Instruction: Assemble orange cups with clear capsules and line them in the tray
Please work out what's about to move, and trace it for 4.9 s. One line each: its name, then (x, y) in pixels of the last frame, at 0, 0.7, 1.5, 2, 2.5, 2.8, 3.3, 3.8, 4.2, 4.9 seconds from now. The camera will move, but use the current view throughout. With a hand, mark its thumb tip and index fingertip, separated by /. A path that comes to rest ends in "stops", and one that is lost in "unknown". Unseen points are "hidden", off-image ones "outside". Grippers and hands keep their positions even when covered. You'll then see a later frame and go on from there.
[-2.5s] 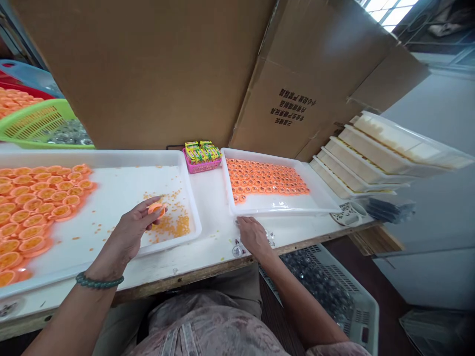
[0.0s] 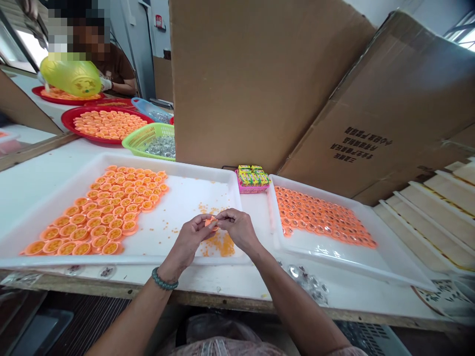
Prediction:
orange cup: (210, 223) (213, 228) hidden hidden (297, 234) stops
orange cup: hidden hidden hidden hidden hidden hidden hidden hidden (167, 226) (175, 234)
small white stick: (217, 219) hidden hidden hidden (215, 231) (171, 232) (154, 232) (157, 232) (154, 233) (142, 229)
bunch of orange cups: hidden hidden hidden hidden hidden (151, 185) (153, 189) (162, 196) (169, 201) (171, 206)
left hand: (216, 223)/(215, 219) (222, 234)/(214, 214) (228, 233)/(223, 222) (226, 233)/(221, 224) (213, 230)/(218, 233) (168, 235)/(177, 237) (152, 237)/(158, 238) (154, 239)/(159, 236) (152, 239)/(158, 237) (135, 229)/(140, 226)

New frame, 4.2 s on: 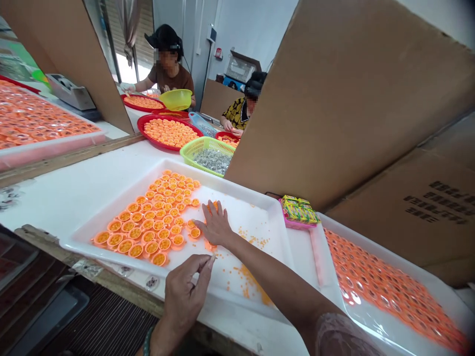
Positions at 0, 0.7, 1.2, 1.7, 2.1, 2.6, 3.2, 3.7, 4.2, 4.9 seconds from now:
orange cup: (210, 246) (219, 258) (232, 262) (263, 266) (278, 276) (286, 281) (281, 273) (281, 273) (279, 270) (278, 269)
clear capsule: hidden hidden hidden hidden hidden hidden hidden (298, 283) (289, 276) (282, 268)
small white stick: (212, 259) (205, 252) (229, 252) (268, 281) (300, 306) (343, 338) (320, 307) (297, 275) (290, 272) (288, 265)
left hand: (211, 266)/(215, 264) (201, 251)/(202, 247) (233, 257)/(234, 253) (265, 267)/(261, 256) (281, 279)/(278, 263) (294, 286)/(284, 270) (279, 267)/(281, 263) (284, 269)/(281, 263) (284, 266)/(279, 257) (293, 276)/(285, 265)
right hand: (196, 222)/(203, 205) (219, 265)/(218, 260) (235, 270)/(236, 264) (266, 273)/(265, 265) (343, 320)/(335, 302) (344, 343)/(335, 332) (348, 332)/(335, 304) (302, 286)/(297, 273) (292, 279)/(291, 270) (288, 272)/(285, 267)

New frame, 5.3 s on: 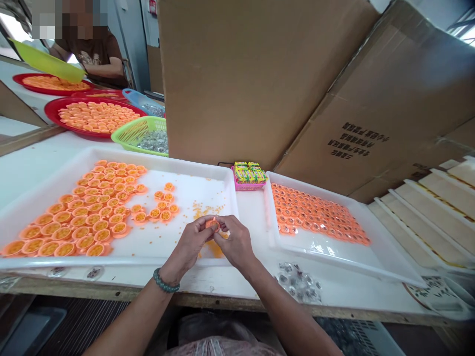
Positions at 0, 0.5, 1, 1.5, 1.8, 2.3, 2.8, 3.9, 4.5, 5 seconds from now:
small white stick: (224, 232) (225, 234) (226, 238) (227, 240) (228, 239) (230, 238) (232, 237) (224, 219) (223, 226) (226, 234)
left hand: (220, 225)/(222, 219) (221, 225)/(221, 219) (222, 228)/(222, 218) (221, 228)/(220, 221) (220, 226)/(219, 218) (224, 234)/(222, 225) (221, 231)/(223, 215) (213, 219)/(221, 215) (217, 223)/(215, 216) (219, 228)/(214, 222)
right hand: (218, 231)/(214, 221) (218, 231)/(213, 221) (222, 232)/(217, 222) (219, 233)/(215, 223) (224, 232)/(221, 217) (220, 227)/(220, 222) (222, 234)/(215, 221) (221, 220)/(217, 220) (222, 228)/(219, 216) (217, 232)/(211, 220)

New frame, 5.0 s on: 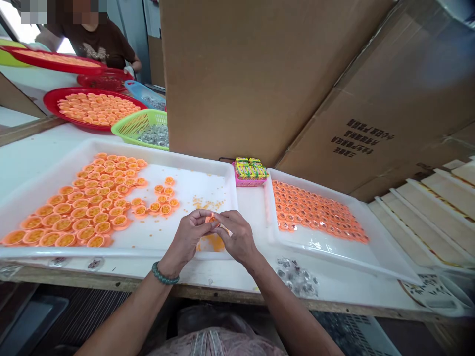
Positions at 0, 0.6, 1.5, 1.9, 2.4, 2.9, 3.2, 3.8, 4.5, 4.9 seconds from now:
orange cup: (211, 219) (212, 216) (216, 220) (217, 223) (215, 220) (213, 222) (215, 220) (216, 221) (217, 223) (244, 235)
clear capsule: hidden hidden (215, 220) hidden hidden hidden (216, 219) (218, 221) (220, 223) (251, 236)
left hand: (219, 223)/(214, 217) (217, 220)/(216, 211) (219, 220)/(221, 215) (218, 217)/(223, 218) (221, 221)/(220, 216) (222, 226)/(218, 221) (222, 225)/(219, 216) (223, 224)/(223, 214) (225, 228)/(217, 209) (238, 238)/(230, 214)
right hand: (217, 227)/(212, 214) (218, 224)/(218, 212) (217, 228)/(215, 219) (220, 228)/(217, 217) (219, 229)/(217, 216) (220, 231)/(218, 220) (223, 228)/(221, 214) (221, 230)/(219, 217) (221, 223)/(219, 218) (247, 224)/(245, 226)

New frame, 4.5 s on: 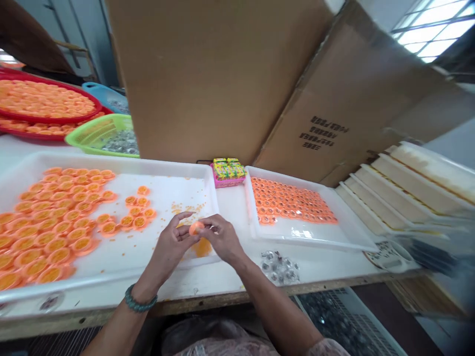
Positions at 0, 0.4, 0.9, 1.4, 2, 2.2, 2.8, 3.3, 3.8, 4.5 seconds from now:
orange cup: (197, 228) (226, 235) (208, 229) (255, 215) (281, 216) (279, 221) stops
orange cup: hidden hidden hidden hidden hidden hidden (160, 212) (172, 211) (196, 229) (204, 233)
clear capsule: (197, 228) (231, 236) (211, 230) (260, 215) hidden hidden hidden hidden hidden hidden
small white stick: hidden hidden hidden hidden hidden (225, 236) (156, 228) (123, 211) hidden hidden
left hand: (202, 233)/(194, 214) (217, 240)/(209, 217) (218, 237)/(209, 222) (226, 238)/(217, 224) (222, 237)/(218, 232) (221, 238)/(221, 240) (150, 231)/(156, 232) (130, 214)/(128, 209) (191, 224)/(197, 222) (207, 228)/(204, 226)
right hand: (199, 228)/(197, 223) (226, 225)/(224, 227) (211, 230)/(209, 223) (262, 214)/(260, 211) (280, 209)/(277, 211) (237, 200)/(235, 201) (161, 218)/(154, 211) (171, 217)/(168, 209) (197, 236)/(198, 223) (258, 255)/(252, 253)

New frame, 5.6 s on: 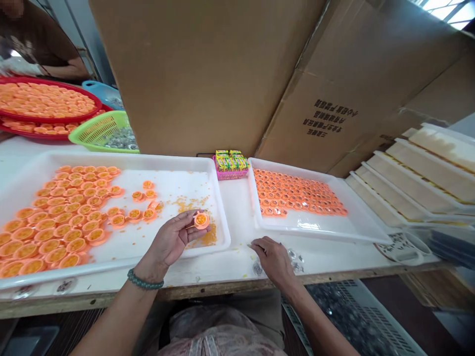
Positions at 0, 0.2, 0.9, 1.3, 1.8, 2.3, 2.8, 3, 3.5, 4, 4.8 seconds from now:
clear capsule: hidden hidden hidden hidden (250, 251) (228, 230) (217, 228) (213, 228) (217, 225) (203, 223) (201, 226)
small white stick: (252, 245) (236, 232) hidden hidden (249, 245) (227, 223) (219, 220) (218, 219) (214, 220) (206, 215) (206, 216)
left hand: (194, 216)/(200, 212) (192, 216)/(197, 214) (202, 217)/(202, 216) (202, 218)/(201, 217) (199, 217)/(200, 215) (200, 217)/(201, 215) (199, 217)/(201, 215) (199, 217)/(202, 215) (199, 218)/(202, 216) (202, 219)/(207, 215) (206, 229)/(207, 214)
right hand: (252, 242)/(249, 246) (241, 237)/(235, 234) (261, 261)/(258, 260) (258, 268)/(255, 262) (251, 244)/(249, 247) (227, 224)/(226, 221) (219, 223)/(219, 213) (219, 224)/(219, 216) (217, 222)/(220, 217) (205, 222)/(207, 219) (201, 223)/(206, 216)

